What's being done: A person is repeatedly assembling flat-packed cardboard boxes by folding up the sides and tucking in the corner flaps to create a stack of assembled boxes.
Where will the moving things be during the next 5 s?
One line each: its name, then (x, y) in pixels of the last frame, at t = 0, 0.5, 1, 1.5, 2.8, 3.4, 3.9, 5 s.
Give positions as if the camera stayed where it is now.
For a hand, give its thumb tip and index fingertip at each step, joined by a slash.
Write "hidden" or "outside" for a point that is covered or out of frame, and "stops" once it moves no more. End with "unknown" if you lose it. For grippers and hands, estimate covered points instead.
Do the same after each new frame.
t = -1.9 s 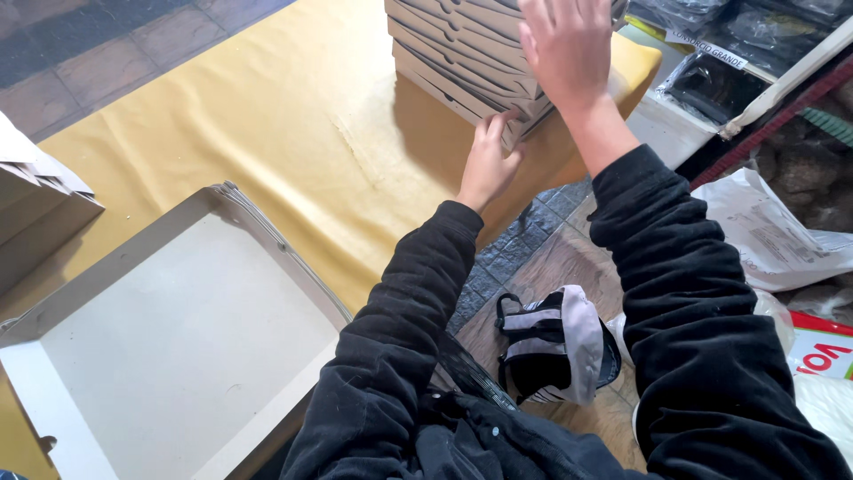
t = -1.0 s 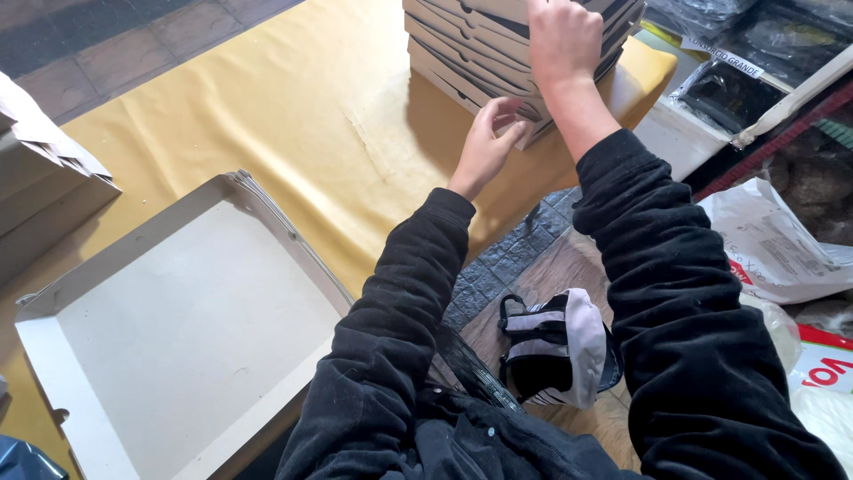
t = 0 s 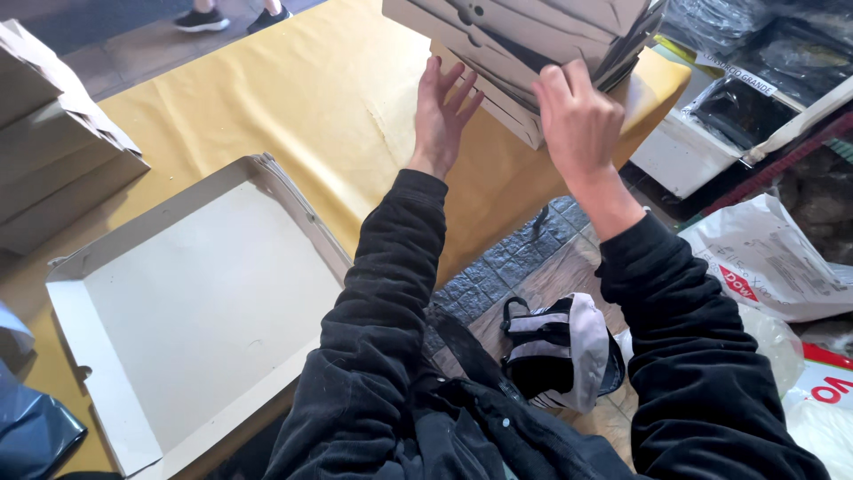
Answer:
stack of nested cardboard trays: (520, 33) (437, 98) (381, 157) (395, 165) (390, 193) stops
brown cardboard tray with white interior: hidden (458, 55) (389, 104) (405, 130) (384, 144) (281, 233) (182, 302) (196, 324)
left hand: (431, 64)/(441, 57) (354, 95)/(367, 99) (288, 160)/(313, 161) (305, 159)/(290, 168) (381, 203)/(388, 205) (297, 345)/(269, 338) (178, 466)/(148, 479) (312, 361)/(305, 341)
right hand: (531, 81)/(551, 85) (450, 157)/(455, 178) (401, 225)/(386, 244) (376, 254)/(379, 257) (414, 248)/(425, 228) (440, 239)/(475, 207) (371, 303)/(381, 292) (356, 306)/(354, 288)

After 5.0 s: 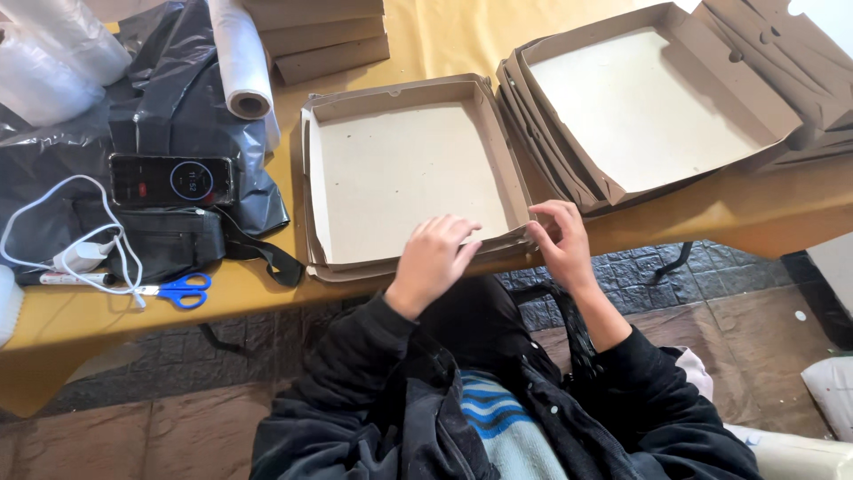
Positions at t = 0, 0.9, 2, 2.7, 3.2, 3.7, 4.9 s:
brown cardboard tray with white interior: (407, 173) (408, 168) (411, 202) (408, 175) (409, 171) (409, 170) (409, 181)
left hand: (478, 246)/(480, 228) (498, 240)/(499, 235) (345, 290)/(348, 282) (317, 228)/(328, 226) (487, 241)/(489, 228) (504, 227)/(514, 201) (510, 263)/(501, 257)
right hand: (529, 223)/(532, 208) (540, 214)/(532, 201) (535, 231)/(533, 222) (507, 234)/(505, 226) (511, 230)/(510, 220) (515, 222)/(520, 207) (542, 201)/(526, 179)

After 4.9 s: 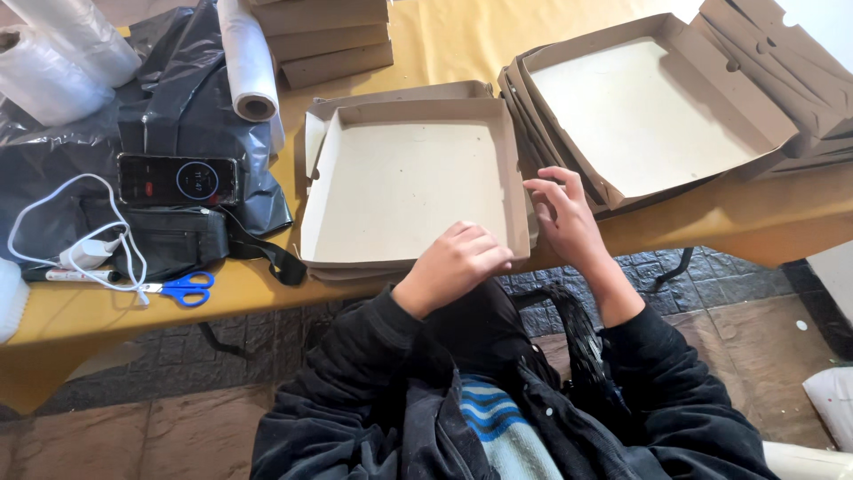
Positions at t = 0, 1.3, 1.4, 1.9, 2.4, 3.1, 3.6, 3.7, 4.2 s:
brown cardboard tray with white interior: (413, 183) (418, 174) (416, 174) (414, 172) (409, 171) (410, 173) (402, 205) (401, 209) (393, 210)
left hand: (512, 264)/(503, 258) (327, 245)/(329, 239) (325, 244)/(329, 239) (436, 246)/(440, 235) (508, 229)/(513, 224) (514, 235)/(513, 230) (467, 298)/(464, 296) (447, 310)/(446, 306) (361, 315)/(365, 307)
right hand: (543, 205)/(527, 183) (513, 232)/(519, 226) (509, 232)/(514, 226) (527, 221)/(531, 202) (517, 224)/(522, 198) (538, 209)/(521, 195) (526, 204)/(514, 194) (521, 205)/(512, 196) (510, 228)/(511, 222)

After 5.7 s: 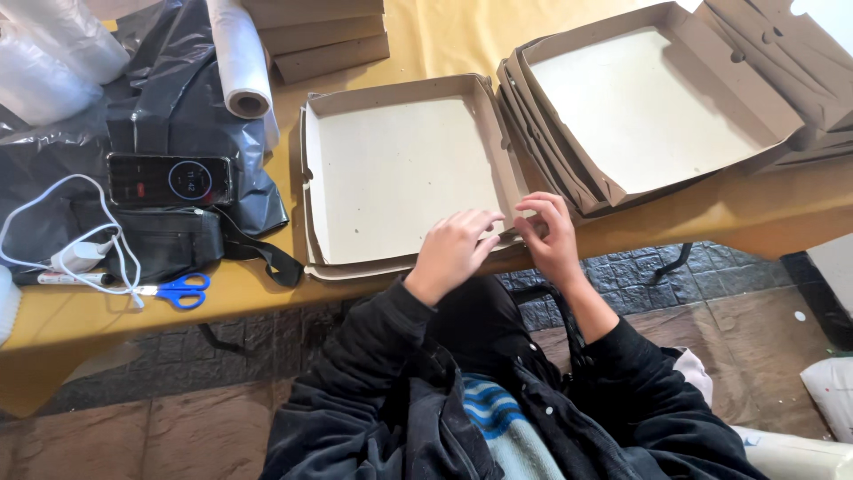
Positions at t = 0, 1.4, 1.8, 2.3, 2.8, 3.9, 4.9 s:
left hand: (495, 239)/(500, 218) (381, 234)/(369, 220) (384, 247)/(365, 213) (386, 248)/(364, 213) (385, 249)/(364, 213) (516, 142)/(523, 139) (608, 198)/(610, 181)
right hand: (514, 218)/(518, 205) (464, 205)/(460, 196) (458, 232)/(461, 202) (467, 243)/(467, 207) (471, 240)/(467, 210) (411, 293)/(383, 290) (617, 247)/(639, 219)

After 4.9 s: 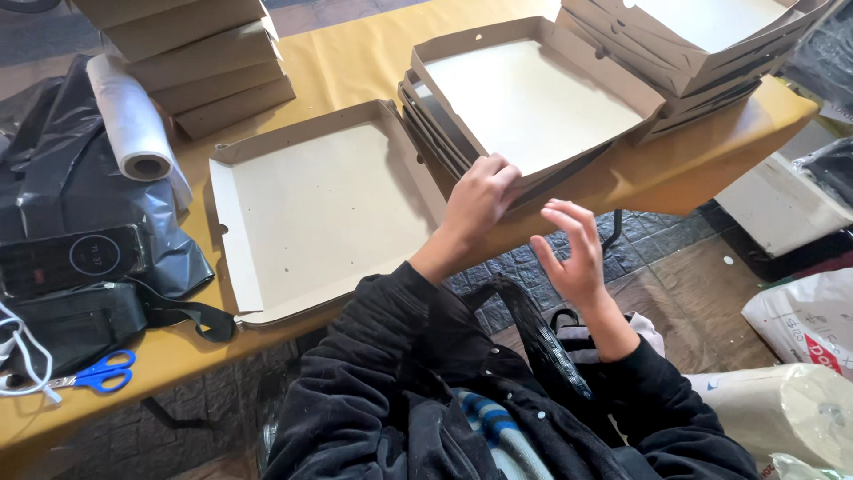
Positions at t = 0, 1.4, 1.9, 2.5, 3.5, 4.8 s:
brown cardboard tray with white interior: (533, 103) (320, 209) (315, 218) (325, 216) (326, 212) (282, 292)
left hand: (519, 195)/(515, 180) (272, 315)/(268, 311) (287, 311)/(274, 309) (425, 259)/(423, 238) (442, 250)/(435, 239) (346, 369)/(347, 368)
right hand: (531, 238)/(542, 210) (446, 237)/(444, 230) (440, 247)/(434, 242) (438, 236)/(440, 219) (453, 229)/(447, 217) (447, 237)/(459, 187)

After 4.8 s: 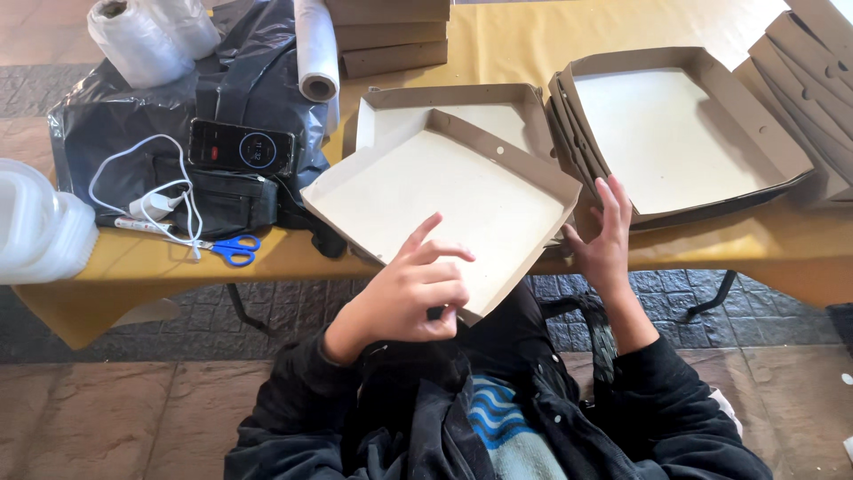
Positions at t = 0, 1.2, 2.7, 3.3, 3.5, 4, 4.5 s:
brown cardboard tray with white interior: (443, 211) (456, 172) (453, 168) (458, 170) (458, 172) (441, 206) (438, 195)
left hand: (454, 306)/(458, 305) (360, 226)/(364, 227) (539, 230)/(549, 212) (548, 238)/(550, 236) (543, 246)/(549, 239) (505, 309)/(499, 306) (395, 283)/(391, 281)
right hand: (564, 227)/(598, 180) (551, 235)/(548, 231) (553, 224)/(559, 209) (579, 215)/(563, 208) (573, 211)/(560, 201) (558, 217)/(552, 208) (547, 237)/(546, 220)

